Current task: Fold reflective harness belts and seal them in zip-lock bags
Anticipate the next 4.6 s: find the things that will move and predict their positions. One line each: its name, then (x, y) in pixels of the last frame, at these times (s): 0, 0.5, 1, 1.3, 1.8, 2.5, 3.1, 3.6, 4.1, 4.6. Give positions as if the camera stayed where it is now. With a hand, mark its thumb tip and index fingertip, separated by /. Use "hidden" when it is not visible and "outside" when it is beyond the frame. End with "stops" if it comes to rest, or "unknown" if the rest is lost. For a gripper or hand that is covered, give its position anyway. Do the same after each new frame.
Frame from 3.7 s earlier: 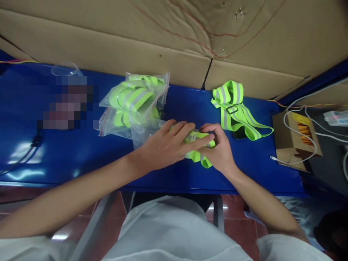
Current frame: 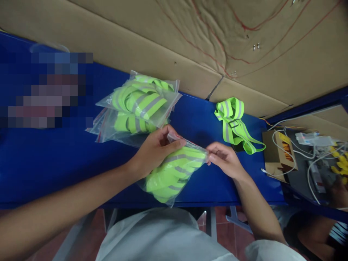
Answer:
clear zip-lock bag: (174, 170) (175, 167) (172, 173) (171, 176) (170, 172) (170, 173) (168, 174) (167, 177) (171, 176) (175, 178)
neon green reflective harness belt: (174, 172) (174, 169) (171, 175) (171, 180) (170, 174) (171, 176) (168, 177) (167, 180) (171, 179) (175, 180)
left hand: (188, 142)/(177, 143) (184, 131)/(177, 139) (186, 138)/(180, 145) (193, 150)/(182, 144) (188, 147)/(175, 140) (190, 150)/(184, 141) (189, 150)/(181, 144) (189, 152)/(184, 146) (192, 151)/(186, 148) (192, 147)/(189, 152)
right hand: (206, 157)/(207, 154) (203, 161)/(204, 151) (198, 176)/(199, 171) (198, 169)/(198, 162) (202, 159)/(202, 161) (199, 159)/(201, 160) (199, 162)/(199, 163) (200, 164)/(200, 166) (199, 163)/(202, 165) (198, 159)/(199, 161)

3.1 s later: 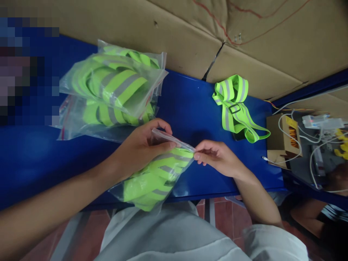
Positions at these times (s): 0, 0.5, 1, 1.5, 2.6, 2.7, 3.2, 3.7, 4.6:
clear zip-lock bag: (156, 173) (156, 176) (159, 175) (165, 177) (169, 178) (169, 176) (169, 180) (169, 180) (169, 131)
neon green reflective harness belt: (156, 177) (156, 180) (159, 178) (165, 179) (171, 179) (170, 178) (170, 182) (170, 181) (169, 133)
left hand: (180, 144)/(171, 137) (181, 146)/(175, 139) (183, 145)/(178, 140) (184, 140)/(181, 145) (183, 139)/(183, 141) (182, 138)/(180, 144) (185, 144)/(183, 149) (183, 144)/(187, 147) (140, 159)/(177, 141)
right hand: (193, 157)/(195, 157) (194, 159)/(195, 159) (193, 158)/(197, 159) (193, 152)/(194, 154) (190, 150)/(193, 151) (189, 151)/(192, 150) (189, 152)/(191, 152) (189, 151)/(191, 151) (220, 154)/(208, 143)

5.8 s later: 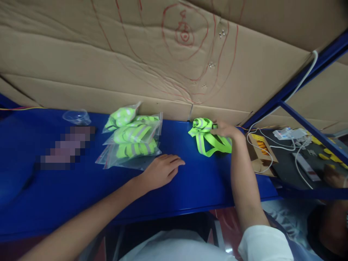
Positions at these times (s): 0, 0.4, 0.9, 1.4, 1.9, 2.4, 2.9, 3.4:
neon green reflective harness belt: (209, 136) (200, 147) (195, 153) (198, 151) (201, 158) (197, 164) (185, 146) (171, 144)
left hand: (177, 165)/(185, 164) (189, 148)/(184, 134) (173, 140)/(170, 144) (171, 140)/(171, 139) (180, 152)/(176, 154) (179, 156)/(175, 151) (134, 127)/(130, 120) unknown
right hand: (211, 132)/(211, 124) (202, 136)/(195, 130) (216, 135)/(213, 132) (207, 134)/(192, 120) (208, 148)/(190, 137) (187, 158)/(175, 145) (244, 111)/(248, 97) (280, 103)/(280, 97)

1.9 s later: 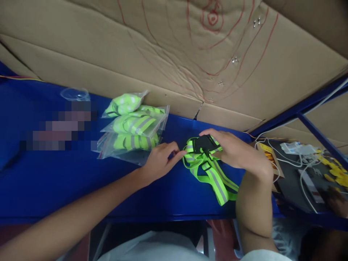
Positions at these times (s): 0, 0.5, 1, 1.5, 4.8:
neon green reflective harness belt: (208, 162) (200, 168) (195, 148) (174, 140) hidden
left hand: (185, 152)/(180, 153) (182, 155)/(179, 149) (139, 117)/(136, 108) unknown
right hand: (216, 152)/(199, 138) (191, 160)/(180, 144) (266, 117)/(273, 102) (306, 114)/(306, 107) unknown

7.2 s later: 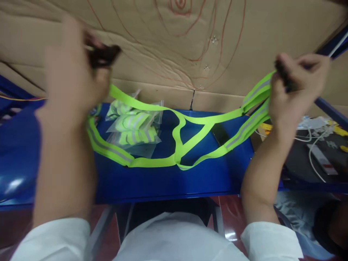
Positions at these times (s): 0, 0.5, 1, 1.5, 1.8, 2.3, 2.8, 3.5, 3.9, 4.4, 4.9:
neon green reflective harness belt: (182, 139) (179, 141) (176, 137) (173, 124) (169, 121) (178, 122) (177, 120) (173, 121) (170, 128) (182, 129) (173, 132)
right hand: (275, 75)/(276, 58) (206, 105)/(196, 83) (204, 104)/(195, 75) (176, 100)/(177, 63) (170, 95)/(166, 75) (196, 73)/(194, 82) (192, 74)/(185, 81) (187, 75)/(182, 86) (183, 96)/(183, 82) (201, 75)/(200, 86) (183, 106)/(188, 96)

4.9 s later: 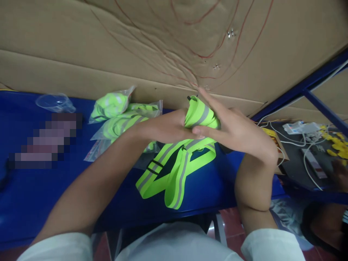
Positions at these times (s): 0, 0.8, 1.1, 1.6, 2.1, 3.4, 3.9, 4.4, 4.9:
neon green reflective harness belt: (185, 149) (190, 142) (187, 141) (197, 131) (186, 143) (212, 125) (199, 121) (194, 113) (215, 92)
left hand: (208, 139)/(209, 129) (214, 141)/(210, 150) (212, 136)/(216, 136) (204, 156)/(220, 146) (206, 145)/(218, 149) (218, 151)/(221, 144) unknown
right hand: (202, 118)/(205, 105) (208, 91)/(201, 100) (191, 123)/(195, 115) (213, 90)/(206, 98) (190, 136)/(185, 125) (216, 90)/(208, 93) (208, 101)/(189, 91) (191, 125)/(190, 90) (221, 76)/(224, 81)

